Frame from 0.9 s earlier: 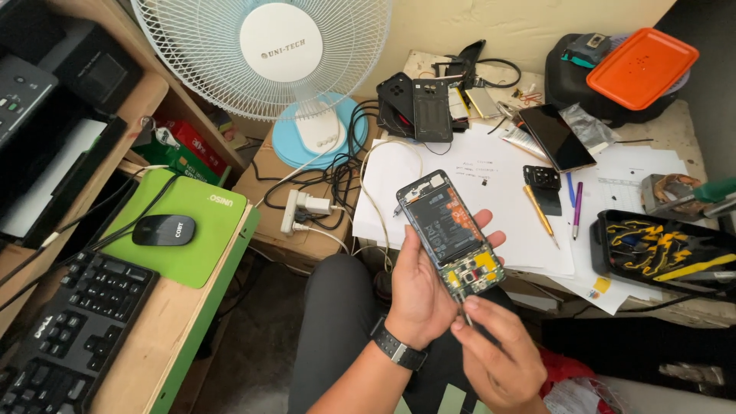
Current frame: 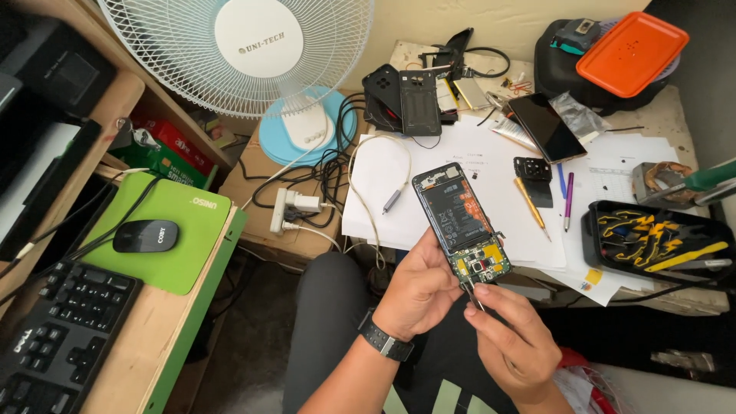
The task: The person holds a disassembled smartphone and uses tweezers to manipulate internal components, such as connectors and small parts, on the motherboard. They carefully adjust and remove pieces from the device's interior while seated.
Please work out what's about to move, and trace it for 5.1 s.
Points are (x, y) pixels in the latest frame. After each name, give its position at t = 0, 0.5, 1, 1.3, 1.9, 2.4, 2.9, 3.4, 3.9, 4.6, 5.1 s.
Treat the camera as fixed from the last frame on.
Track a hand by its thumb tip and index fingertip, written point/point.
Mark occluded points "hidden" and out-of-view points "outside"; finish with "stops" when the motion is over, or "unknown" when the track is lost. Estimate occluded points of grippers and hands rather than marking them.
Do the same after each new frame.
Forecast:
metal tweezers: (481, 306) (481, 307) (479, 307) (477, 304) (487, 300) (492, 301) (495, 302) (494, 299) (522, 316) (525, 317) (561, 306)
right hand: (476, 311)/(468, 309) (477, 310)/(471, 311) (474, 312)/(467, 311) (473, 309)/(466, 309) (480, 308)/(473, 306) (485, 310)/(478, 306) (486, 309)/(478, 305) (487, 306)/(479, 303) (492, 296)/(498, 298) (499, 289)/(504, 293) (534, 290)/(549, 290)

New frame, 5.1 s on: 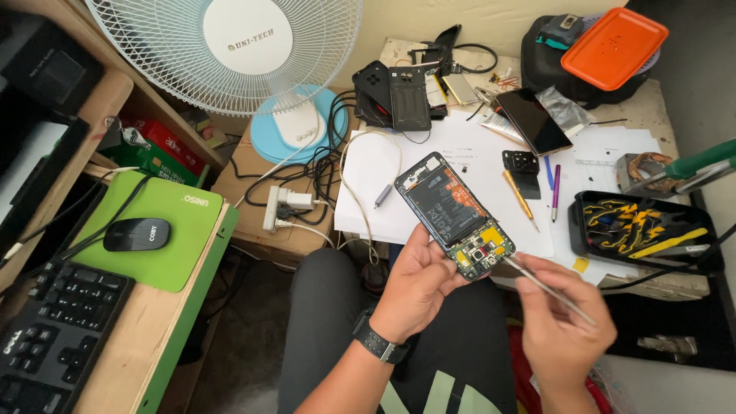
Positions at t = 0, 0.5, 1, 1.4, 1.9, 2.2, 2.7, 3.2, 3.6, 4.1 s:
opened smartphone with exposed battery and motherboard: (454, 216) (455, 219) (444, 216) (437, 209) (437, 218) (429, 222) stops
metal tweezers: (547, 290) (551, 295) (544, 254) (508, 216) (500, 202) stops
gold precision screwdriver: (520, 198) (520, 198) (520, 198) (520, 198) (518, 199) (525, 182) (508, 185) (500, 184) (494, 188) (490, 190)
left hand: (454, 265)/(455, 212) (454, 267)/(453, 213) (446, 261)/(440, 209) (435, 218)/(431, 197) (447, 231)/(441, 232) (447, 233)/(440, 230) (439, 239)/(439, 261) (434, 232)/(430, 209) stops
right hand: (523, 278)/(537, 277) (524, 289)/(541, 286) (535, 256)/(533, 246) (510, 227)/(508, 213) (525, 213)/(523, 202) (521, 203)/(518, 185) (495, 209)/(534, 168) (488, 209)/(518, 171) (484, 213)/(514, 175) (484, 212)/(511, 180)

